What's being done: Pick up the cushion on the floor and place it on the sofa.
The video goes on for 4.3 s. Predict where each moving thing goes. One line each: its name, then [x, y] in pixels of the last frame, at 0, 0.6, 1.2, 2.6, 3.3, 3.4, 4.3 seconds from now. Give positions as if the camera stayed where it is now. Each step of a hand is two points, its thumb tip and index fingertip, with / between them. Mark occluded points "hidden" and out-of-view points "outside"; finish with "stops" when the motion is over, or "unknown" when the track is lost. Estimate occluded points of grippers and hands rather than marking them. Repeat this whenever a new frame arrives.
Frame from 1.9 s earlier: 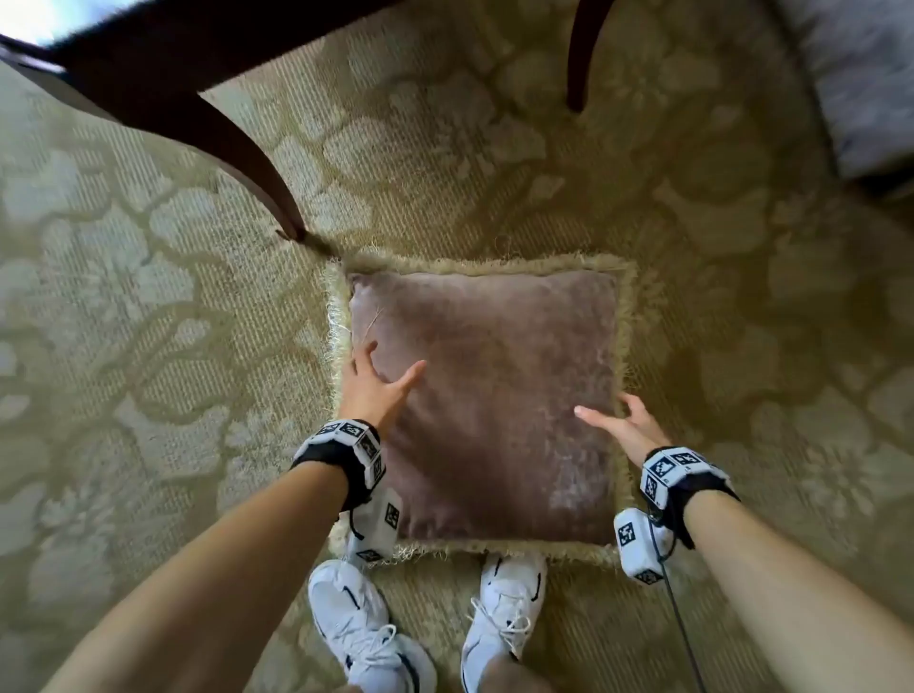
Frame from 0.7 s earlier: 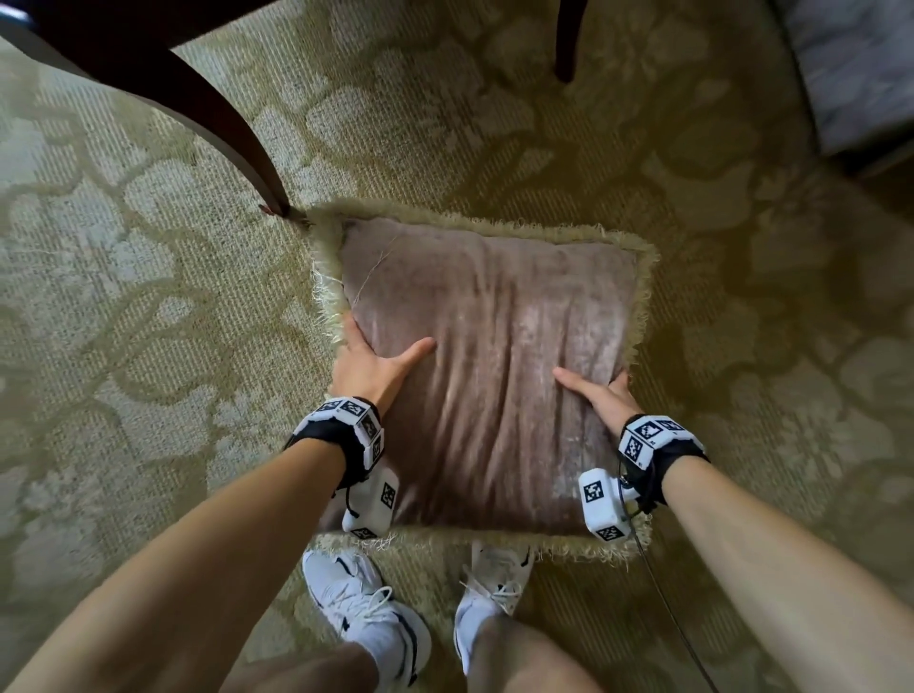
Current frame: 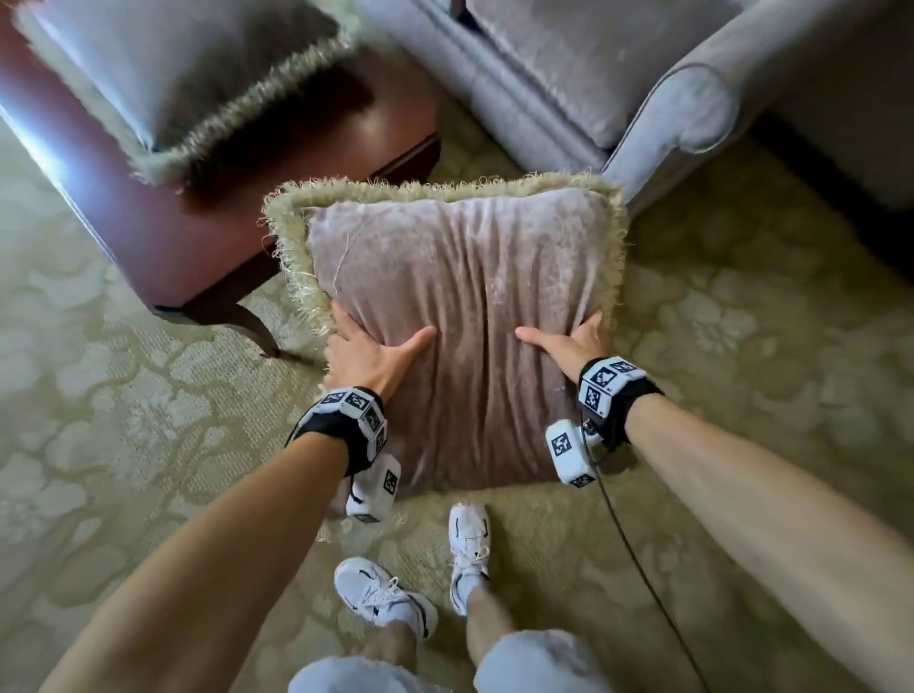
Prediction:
pinkish-brown fringed cushion with loose thread: [460, 340] [596, 136] outside outside outside outside outside
left hand: [432, 322]/[332, 302] [535, 44]/outside outside outside outside outside outside
right hand: [518, 325]/[604, 311] [729, 71]/[865, 68] outside outside outside outside outside

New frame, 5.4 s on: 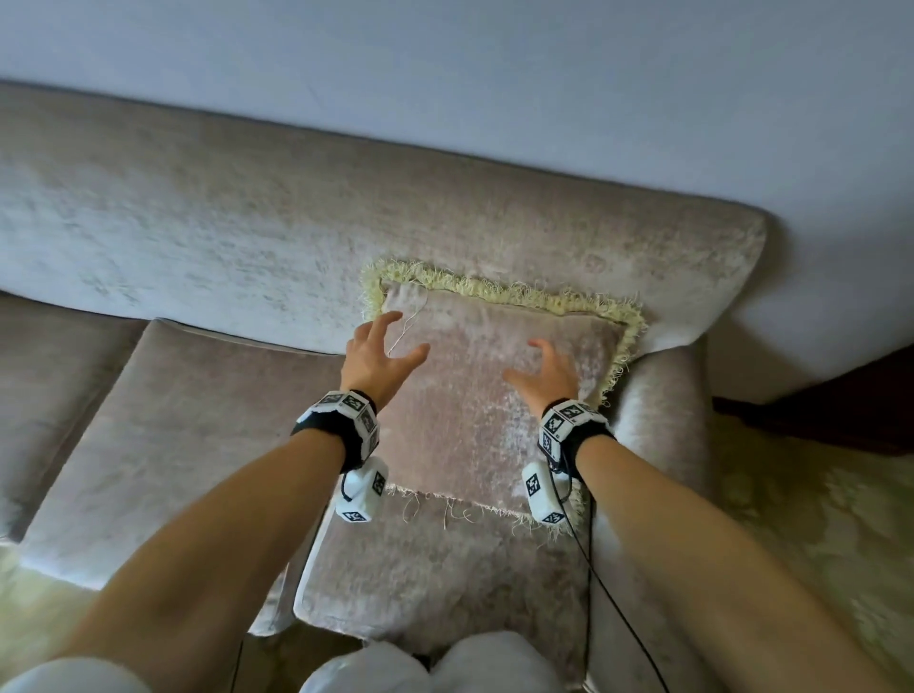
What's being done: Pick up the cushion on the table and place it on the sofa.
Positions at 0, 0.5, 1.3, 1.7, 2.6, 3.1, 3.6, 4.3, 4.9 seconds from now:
left hand: [425, 344]/[401, 315] [300, 368]/[273, 342] outside outside outside outside outside outside outside
right hand: [503, 373]/[523, 342] [392, 359]/[406, 326] outside outside outside outside outside outside outside

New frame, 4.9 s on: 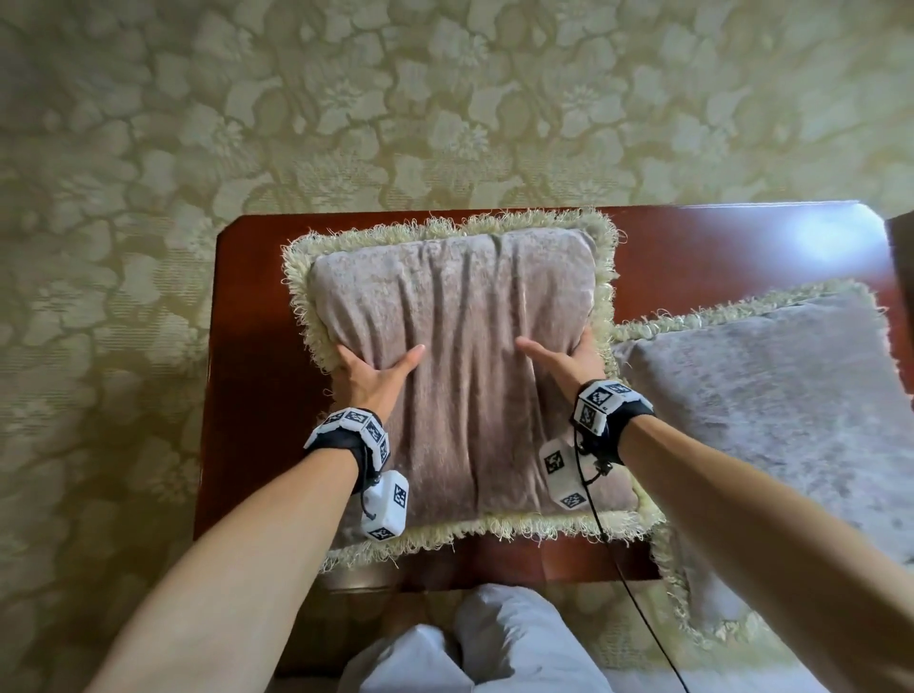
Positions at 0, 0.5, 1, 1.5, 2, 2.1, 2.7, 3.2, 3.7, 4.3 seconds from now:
pinkish-brown fringed velvet cushion: [464, 379] [503, 357] [625, 478] outside outside outside outside outside outside outside
left hand: [423, 343]/[333, 345] [468, 286]/[349, 261] [623, 343]/[486, 234] outside outside outside outside outside outside outside
right hand: [514, 334]/[573, 323] [568, 317]/[680, 313] [747, 457]/[911, 515] outside outside outside outside outside outside outside

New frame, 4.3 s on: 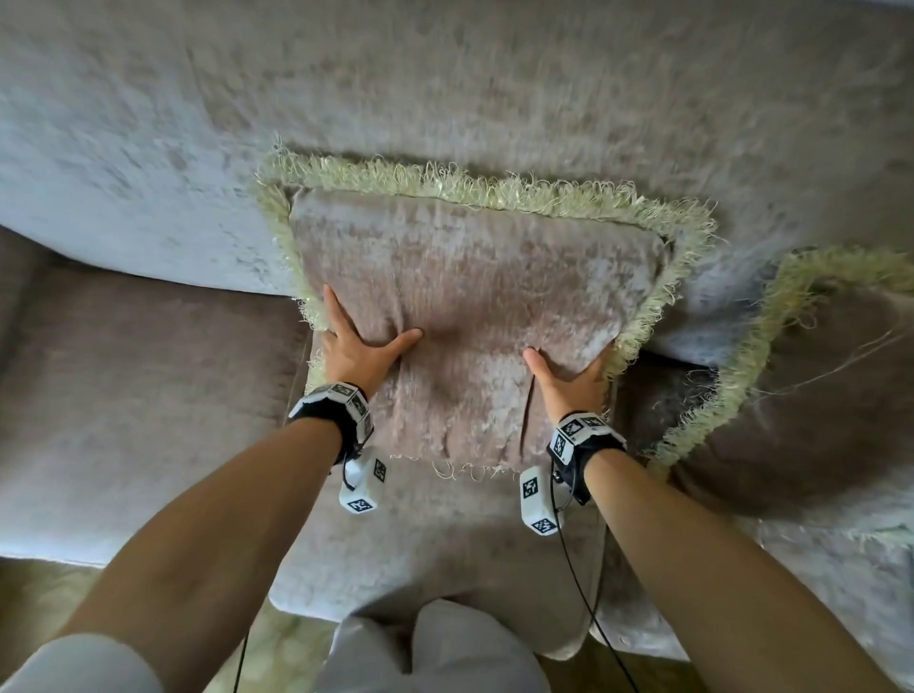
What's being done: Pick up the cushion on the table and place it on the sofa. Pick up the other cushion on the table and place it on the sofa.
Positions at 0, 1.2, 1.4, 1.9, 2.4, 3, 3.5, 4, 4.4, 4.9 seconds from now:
pinkish-brown fringed velvet cushion: [468, 329] [461, 307] stops
left hand: [418, 329]/[323, 287] [274, 455]/[222, 386] [160, 523]/[131, 429] outside outside outside outside outside outside outside
right hand: [524, 345]/[604, 350] [442, 454]/[479, 394] [349, 496]/[388, 412] [136, 542]/[129, 431] outside outside outside outside outside outside

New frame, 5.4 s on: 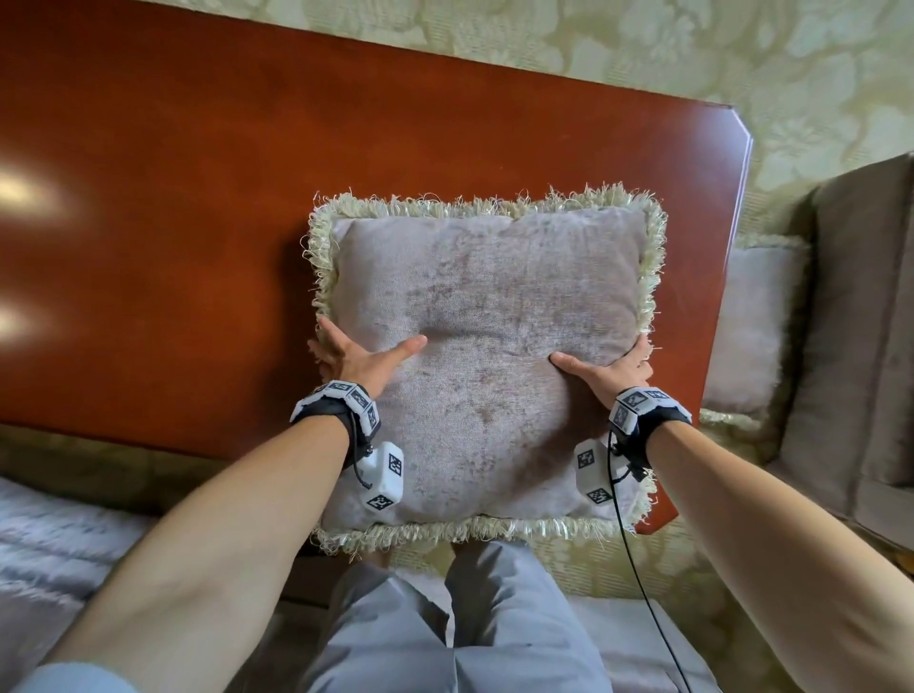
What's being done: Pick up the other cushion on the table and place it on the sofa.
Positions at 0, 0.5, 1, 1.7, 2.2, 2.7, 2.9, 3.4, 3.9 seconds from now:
grayish-mauve fringed velvet cushion: [486, 366] [488, 367] [515, 328] [651, 289] [824, 504] outside outside outside outside
left hand: [427, 341]/[322, 316] [421, 334]/[327, 320] [477, 273]/[355, 250] [630, 190]/[455, 92] outside/[783, 154] outside outside outside outside
right hand: [553, 354]/[642, 338] [552, 347]/[628, 331] [580, 307]/[680, 308] [778, 270]/outside outside outside outside outside outside

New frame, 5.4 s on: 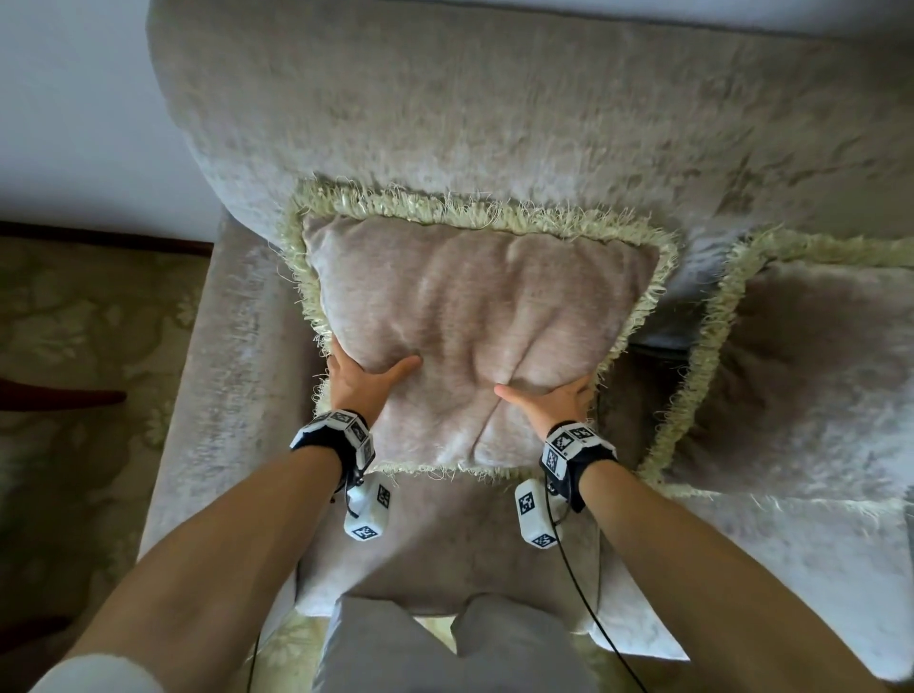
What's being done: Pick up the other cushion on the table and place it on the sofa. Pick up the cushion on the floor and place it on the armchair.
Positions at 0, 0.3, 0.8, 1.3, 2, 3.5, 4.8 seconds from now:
left hand: [419, 358]/[338, 336] [411, 354]/[327, 333] [407, 345]/[331, 320] [416, 372]/[346, 324] [227, 658]/[119, 549] outside outside
right hand: [495, 386]/[591, 377] [517, 386]/[605, 367] [525, 375]/[599, 337] [541, 390]/[597, 326] [435, 531]/[487, 415] outside outside

